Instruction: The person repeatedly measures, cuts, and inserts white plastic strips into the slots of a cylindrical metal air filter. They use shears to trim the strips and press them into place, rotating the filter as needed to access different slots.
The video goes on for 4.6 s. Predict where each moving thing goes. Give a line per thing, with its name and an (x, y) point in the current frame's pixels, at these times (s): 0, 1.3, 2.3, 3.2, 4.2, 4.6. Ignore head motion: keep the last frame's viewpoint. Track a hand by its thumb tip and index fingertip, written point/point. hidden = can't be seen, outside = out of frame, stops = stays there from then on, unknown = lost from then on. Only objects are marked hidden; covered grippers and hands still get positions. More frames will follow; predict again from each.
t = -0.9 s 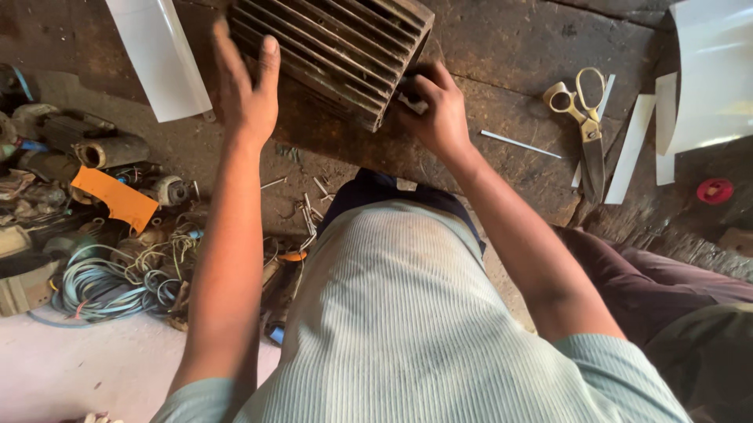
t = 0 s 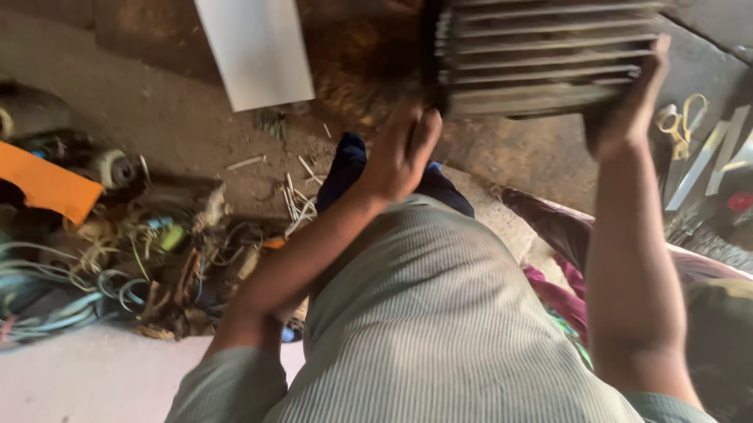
finned cylindrical metal housing: (544, 56) (566, 61) outside (454, 28) (514, 27) (514, 27)
white plastic strip: (698, 165) (698, 165) (698, 165) (667, 163) (647, 226) (653, 239)
left hand: (434, 118)/(424, 117) (451, 60)/(439, 67) outside outside (662, 222)/(685, 215) (629, 221)/(650, 217)
right hand: (668, 51)/(618, 24) (663, 70)/(626, 38) (688, 204)/(636, 151) (659, 189)/(676, 188) (661, 225)/(681, 218) (649, 263)/(681, 253)

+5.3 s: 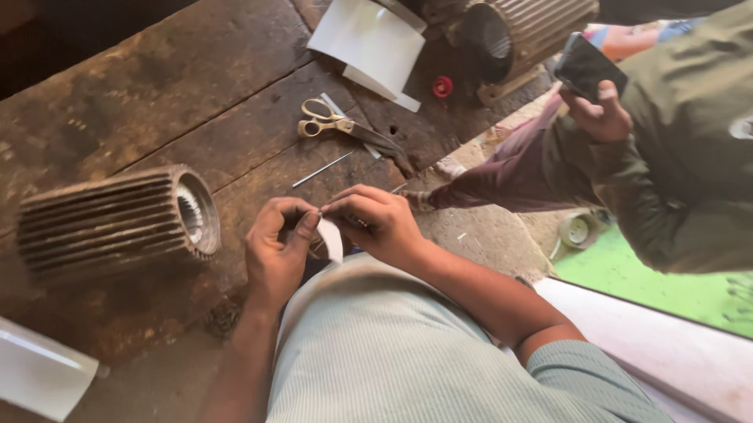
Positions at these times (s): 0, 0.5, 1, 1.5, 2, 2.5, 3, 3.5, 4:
white plastic strip: (331, 237) (297, 222) (276, 235) (270, 250) (270, 266) (271, 269) (284, 253) (301, 269) (318, 251)
left hand: (314, 215)/(312, 213) (289, 241)/(288, 233) (245, 249)/(223, 234) (257, 245)/(255, 237) (264, 255)/(258, 245) (272, 242)/(269, 232) (278, 238)/(276, 227) (296, 228)/(295, 222) (304, 214)/(301, 205)
right hand: (335, 224)/(329, 210) (307, 241)/(305, 230) (325, 237)/(311, 214) (279, 251)/(274, 240) (275, 262)/(274, 243) (279, 263)/(274, 242) (290, 246)/(291, 232) (315, 236)/(315, 221) (323, 213)/(321, 204)

